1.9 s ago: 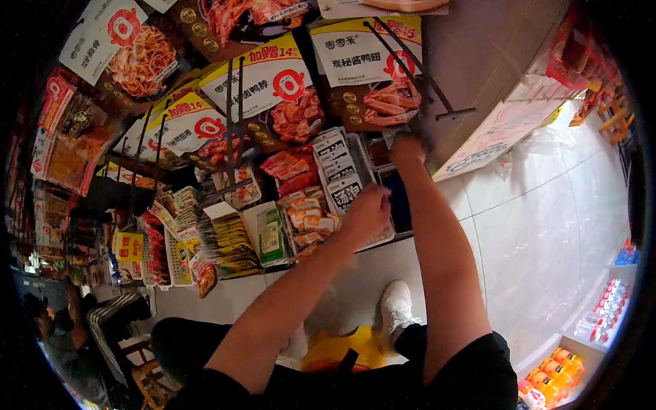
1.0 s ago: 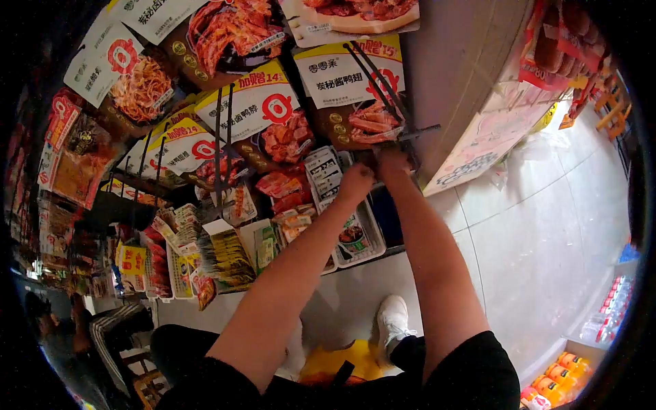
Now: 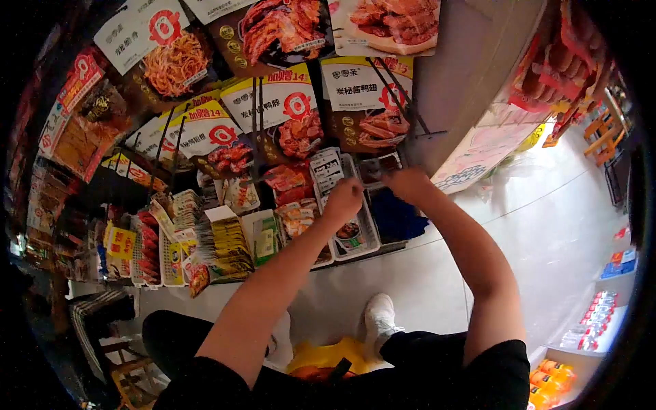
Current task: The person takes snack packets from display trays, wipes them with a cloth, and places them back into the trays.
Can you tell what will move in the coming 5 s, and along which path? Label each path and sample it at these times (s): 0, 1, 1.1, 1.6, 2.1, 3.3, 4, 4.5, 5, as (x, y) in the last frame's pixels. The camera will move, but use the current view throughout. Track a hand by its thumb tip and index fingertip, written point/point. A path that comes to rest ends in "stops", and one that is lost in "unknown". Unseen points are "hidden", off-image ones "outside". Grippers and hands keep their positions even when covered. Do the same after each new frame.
white snack packet with black lettering: (347, 228) (312, 305) (309, 309) (294, 317) (282, 327) (299, 308) (305, 307) (310, 316) (315, 324)
blue cloth: (398, 216) (390, 206) (388, 209) (408, 209) (293, 293) (318, 280) (323, 279) (309, 289) (303, 298)
left hand: (362, 193)/(360, 188) (315, 288)/(321, 281) (311, 292)/(317, 285) (300, 300)/(308, 286) (280, 271)/(303, 268) (298, 292)/(325, 288) (304, 296)/(328, 292) (291, 298)/(324, 293) (283, 293)/(318, 289)
right hand: (393, 183)/(390, 180) (378, 238)/(383, 212) (386, 239)/(388, 208) (426, 190)/(419, 188) (304, 318)/(308, 288) (314, 293)/(328, 268) (318, 287)/(334, 265) (307, 303)/(324, 276) (301, 314)/(319, 287)

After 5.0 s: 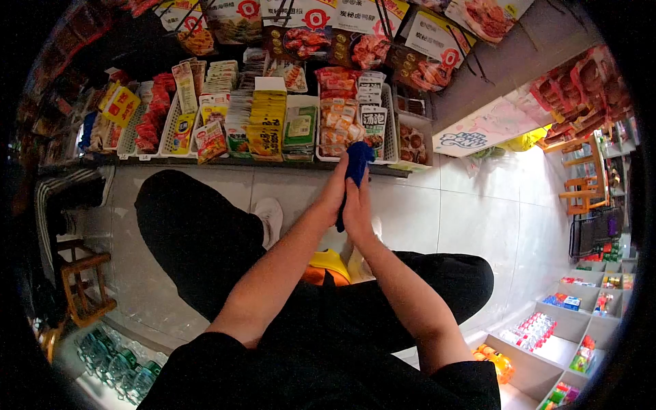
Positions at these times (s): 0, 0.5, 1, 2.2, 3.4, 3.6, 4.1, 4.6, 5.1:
white snack packet with black lettering: (367, 188) (369, 198) hidden (343, 201) (340, 216) (338, 218) (342, 219) (356, 197) (348, 176)
blue cloth: (358, 164) (386, 171) (356, 160) (366, 150) (363, 165) (363, 154) (381, 149) (380, 165) (352, 164)
left hand: (344, 153)/(365, 165) (378, 186)/(379, 186) (339, 143)/(360, 151) (349, 152)/(361, 161) (360, 160)/(368, 167) (352, 152)/(366, 162) (363, 160)/(365, 168) (370, 169)/(360, 168) (334, 149)/(352, 153)
right hand: (349, 181)/(365, 164) (405, 158)/(389, 159) (341, 181)/(365, 158) (360, 166)/(373, 151) (371, 166)/(373, 163) (356, 172)/(368, 158) (368, 166)/(380, 155) (386, 161)/(373, 164) (339, 187)/(355, 168)

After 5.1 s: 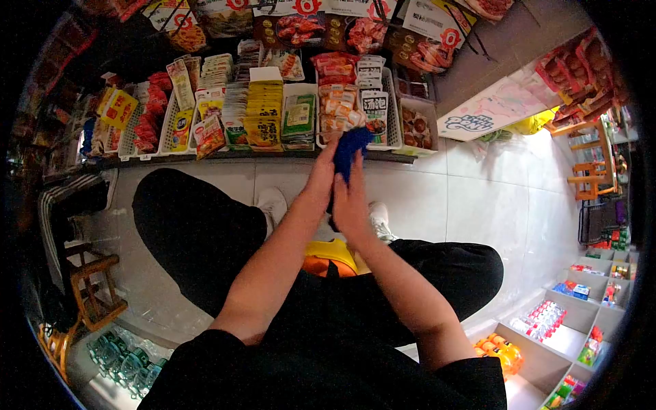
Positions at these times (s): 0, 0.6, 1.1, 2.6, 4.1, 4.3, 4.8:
white snack packet with black lettering: (348, 164) (336, 138) (333, 136) (329, 123) (340, 180) (346, 184) (332, 183)
blue cloth: (351, 151) (338, 164) (335, 171) (324, 164) (354, 156) (365, 161) (352, 155)
left hand: (332, 136)/(351, 139) (321, 135)/(340, 135) (320, 130)/(340, 132) (299, 129)/(329, 128) (326, 139)/(365, 143) (337, 142)/(371, 156) (328, 134)/(355, 143)
right hand: (338, 176)/(354, 155) (334, 185)/(346, 164) (329, 194)/(341, 172) (321, 190)/(328, 159) (359, 157)/(364, 134) (375, 147)/(378, 137) (348, 168)/(360, 150)

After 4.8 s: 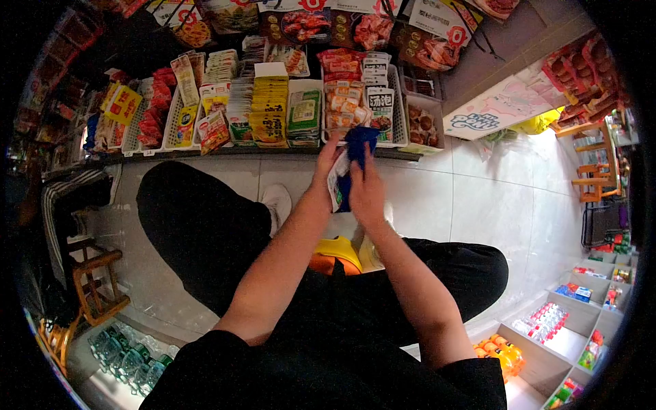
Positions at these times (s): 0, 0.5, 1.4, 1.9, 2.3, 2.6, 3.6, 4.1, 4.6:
white snack packet with black lettering: (337, 179) (350, 187) (329, 176) (333, 185) (329, 181) (337, 188) (379, 146) (400, 98) (387, 108)
blue cloth: (358, 152) (371, 157) (346, 143) (341, 146) (337, 150) (341, 153) (426, 120) stops
left hand: (334, 130)/(362, 139) (346, 139)/(376, 151) (320, 126)/(349, 125) (322, 131)/(353, 127) (318, 133)/(346, 127) (328, 140)/(354, 134) (390, 132)/(383, 122) (409, 118)/(409, 91) (390, 149)/(390, 132)
right hand: (354, 165)/(367, 146) (385, 147)/(384, 146) (342, 166)/(358, 142) (354, 165)/(359, 140) (338, 174)/(352, 152) (350, 166)/(358, 144) (437, 102)/(451, 104) (411, 104)/(407, 99) (386, 118)/(394, 117)

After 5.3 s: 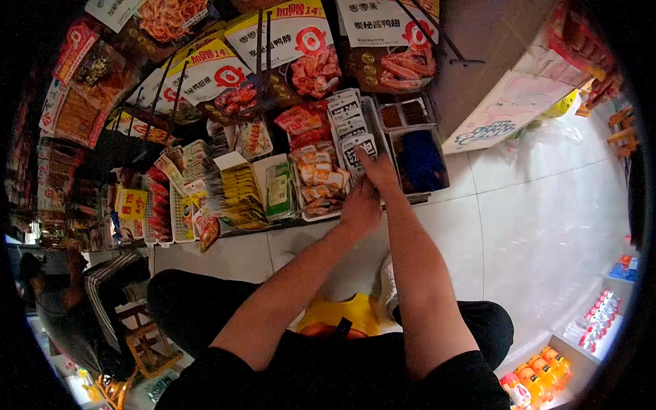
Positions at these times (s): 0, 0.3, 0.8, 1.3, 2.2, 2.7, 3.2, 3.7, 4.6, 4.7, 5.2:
left hand: (378, 208)/(374, 182) (379, 209)/(377, 185) (388, 200)/(378, 179) (392, 201)/(383, 184) (389, 199)/(377, 185) (391, 200)/(383, 189) (391, 199)/(379, 186) (392, 195)/(376, 177) (393, 197)/(379, 181) (393, 194)/(380, 183) (386, 181)/(369, 161)
right hand: (356, 149)/(382, 154) (356, 120)/(369, 124) (356, 132)/(358, 134) (358, 129)/(363, 124) (347, 138)/(345, 123) (356, 138)/(355, 129) (358, 142)/(358, 132) (353, 126)/(351, 118) (360, 123)/(353, 109) (360, 126)/(354, 111) (351, 118)/(347, 103)

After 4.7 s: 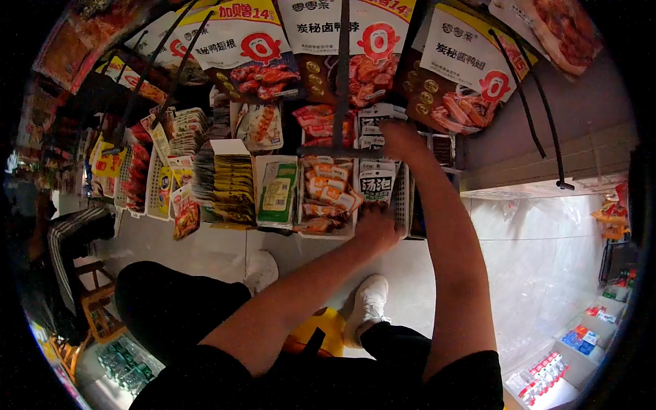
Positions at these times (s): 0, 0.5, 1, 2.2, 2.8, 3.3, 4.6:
white snack packet with black lettering: (376, 191) (376, 179) (375, 176) (376, 171) (376, 170) (376, 170) (371, 189)
left hand: (397, 230)/(386, 212) (395, 216)/(383, 188) (390, 216)/(387, 190) (389, 214)/(384, 188) (389, 214)/(383, 187) (394, 217)/(384, 186) (325, 259)/(329, 248)
right hand: (387, 149)/(385, 130) (381, 137)/(381, 119) (380, 179)/(378, 120) (377, 176)/(396, 121) (378, 168)/(401, 115) (379, 171)/(395, 123) (396, 218)/(406, 196)

